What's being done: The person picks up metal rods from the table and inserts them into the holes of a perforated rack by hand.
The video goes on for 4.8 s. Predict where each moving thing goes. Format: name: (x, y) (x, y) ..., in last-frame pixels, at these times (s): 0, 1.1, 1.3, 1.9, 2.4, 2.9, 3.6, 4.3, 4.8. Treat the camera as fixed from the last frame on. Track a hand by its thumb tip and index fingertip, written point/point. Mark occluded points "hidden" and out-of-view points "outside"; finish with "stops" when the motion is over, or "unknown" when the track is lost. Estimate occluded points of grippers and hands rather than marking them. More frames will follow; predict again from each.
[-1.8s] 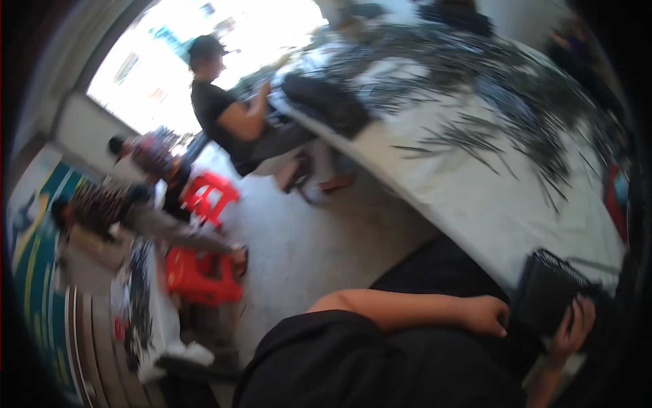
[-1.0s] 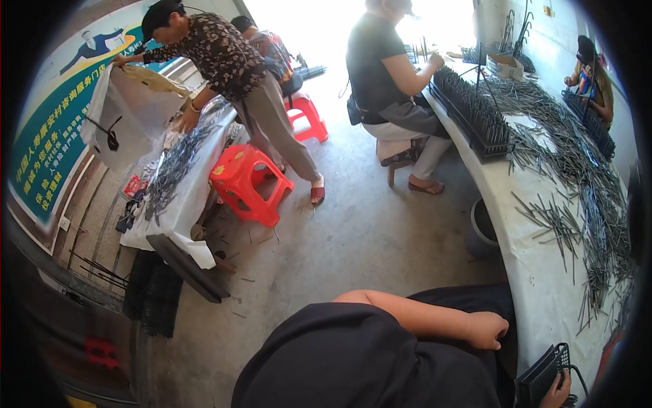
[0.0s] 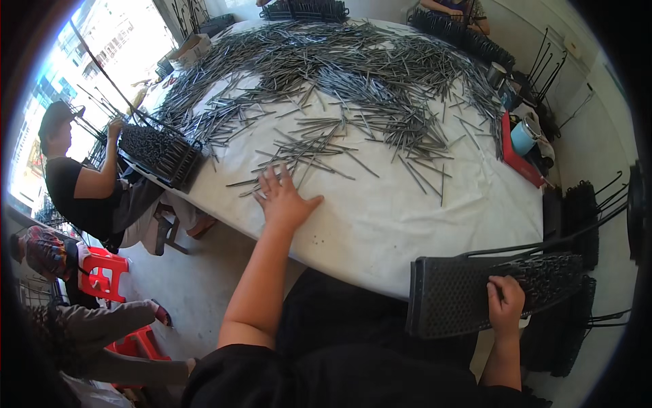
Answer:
bundle of metal rods: hidden (349, 91) (357, 93) (314, 107) (314, 94) (343, 122) hidden hidden (309, 41)
left hand: (316, 197)/(280, 168) (373, 100)/(360, 81) (389, 99)/(380, 83) (324, 120)/(328, 106) (328, 94)/(302, 85) (340, 123)/(344, 98) (338, 121)/(339, 101) (313, 87)/(314, 73) (324, 30)/(319, 31)
right hand: (491, 284)/(494, 280) (482, 295)/(487, 287) (482, 303)/(486, 290) (485, 298)/(488, 287) (483, 298)/(489, 286) (484, 282)/(490, 273) (476, 261)/(479, 260) (469, 252)/(473, 250) (479, 266)/(484, 262)

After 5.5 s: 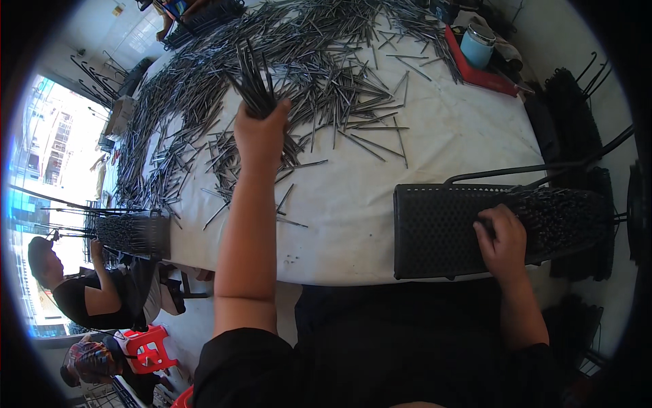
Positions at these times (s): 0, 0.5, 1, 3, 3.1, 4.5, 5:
bundle of metal rods: (259, 94) (301, 146) (310, 156) (411, 381) (411, 382) (397, 349) (427, 340)
left hand: (289, 102)/(277, 104) (317, 148)/(290, 131) (323, 154)/(312, 151) (417, 402)/(428, 373) (418, 402)/(428, 375) (418, 362)/(424, 360) (433, 358)/(437, 353)
right hand: (479, 224)/(484, 219) (482, 221)/(486, 214) (480, 210)/(485, 202) (402, 378)/(413, 378) (403, 381)/(414, 382) (449, 347)/(453, 328) (461, 349)/(461, 326)

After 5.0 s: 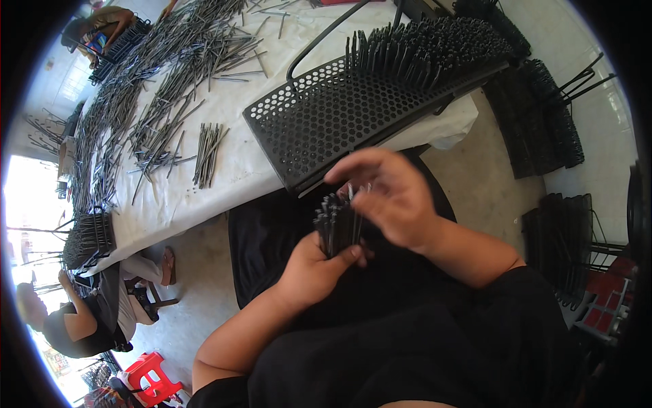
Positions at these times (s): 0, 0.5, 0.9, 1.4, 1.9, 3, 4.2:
bundle of metal rods: (338, 226) (318, 205) (321, 203) (314, 209) (318, 237) (288, 237) (250, 182)
small bunch of metal rods: hidden hidden hidden hidden hidden (367, 194) (441, 77)
left hand: (359, 251)/(363, 244) (342, 223)/(347, 197) (337, 231)/(346, 201) (332, 225)/(341, 210) (336, 256)/(343, 243) (322, 249)/(328, 241) (270, 185)/(281, 195)
right hand: (356, 198)/(342, 168) (332, 197)/(323, 193) (334, 193)/(324, 188) (322, 203)/(314, 199) (327, 218)/(311, 199) (372, 158)/(364, 155) (459, 71)/(458, 60)

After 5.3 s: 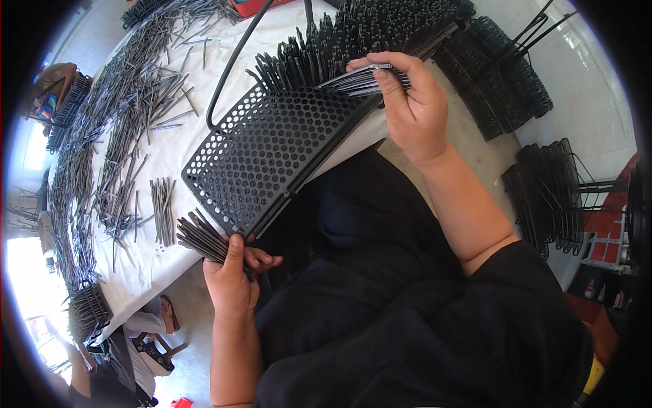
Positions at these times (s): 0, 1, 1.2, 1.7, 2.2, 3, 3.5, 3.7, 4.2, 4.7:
small bunch of metal rods: (359, 80) (351, 79) (345, 77) (337, 78) (305, 69) (305, 65) (308, 72) stops
right hand: (377, 69)/(371, 57) (368, 67)/(362, 58) (360, 64)/(356, 54) (354, 65)/(347, 56) (309, 60)/(297, 53) (302, 50)/(292, 40) (312, 68)/(301, 48) (324, 68)/(310, 44) (342, 63)/(319, 32) (337, 65)/(325, 51)

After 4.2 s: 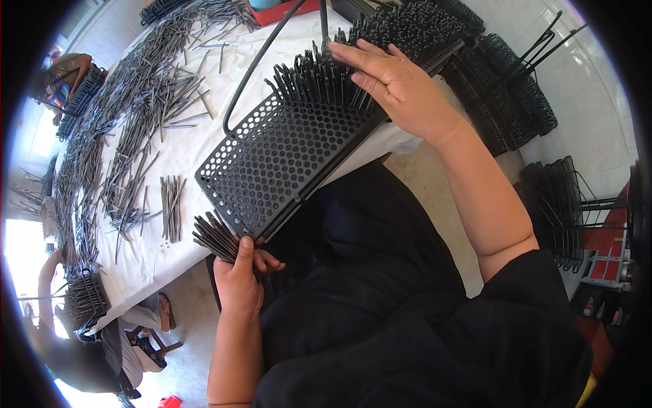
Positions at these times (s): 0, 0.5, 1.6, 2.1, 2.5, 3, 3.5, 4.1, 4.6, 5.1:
bundle of metal rods: (218, 241) (219, 241) (234, 262) (301, 258) (294, 251) (295, 258) (285, 265) (280, 273) (289, 280) (286, 277)
small bunch of metal rods: hidden hidden hidden hidden hidden hidden (322, 252) (309, 261) (316, 273) (318, 265)
left hand: (242, 236)/(257, 241) (243, 236)/(257, 241) (258, 270)/(261, 269) (320, 259)/(328, 239) (314, 262)/(318, 234) (318, 268)/(326, 238) (314, 272)/(321, 240) (312, 279)/(317, 264) (318, 289)/(324, 274) (319, 286)/(325, 273)
right hand: (354, 78)/(335, 47) (349, 81)/(339, 66) (385, 149)/(395, 126) (305, 240)/(299, 240) (306, 238)/(296, 235) (305, 241)/(299, 236) (306, 246)/(297, 241) (295, 260)/(287, 245) (303, 262)/(286, 246) (307, 250)/(298, 246)

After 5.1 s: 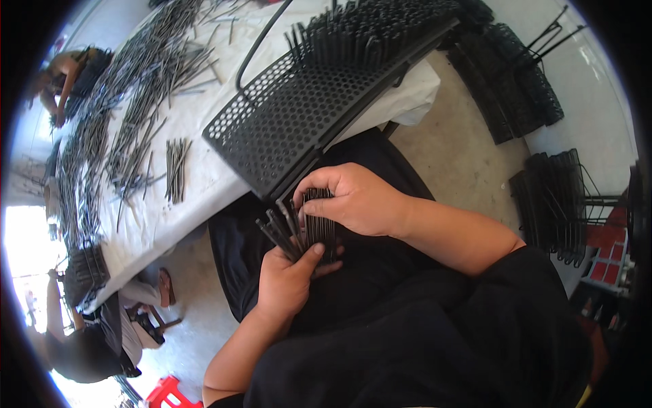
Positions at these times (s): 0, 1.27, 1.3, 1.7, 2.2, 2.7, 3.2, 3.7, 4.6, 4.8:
small bunch of metal rods: (320, 219) (378, 51) (378, 51) (373, 49) (372, 51) (360, 55) (352, 55) (353, 57) (339, 46) (340, 49)
left hand: (320, 245)/(326, 233) (308, 238)/(317, 233) (308, 237)/(317, 233) (310, 236)/(317, 231) (311, 236)/(319, 232) (312, 236)/(320, 231) (311, 236)/(319, 232) (316, 235)/(323, 231) (318, 238)/(324, 233) unknown
right hand: (309, 203)/(300, 200) (389, 38)/(385, 26) (389, 38)/(385, 27) (381, 37)/(376, 26) (382, 36)/(375, 27) (372, 42)/(366, 33) (357, 47)/(356, 39) (363, 46)/(358, 39) (336, 39)/(329, 22) (346, 39)/(336, 22)

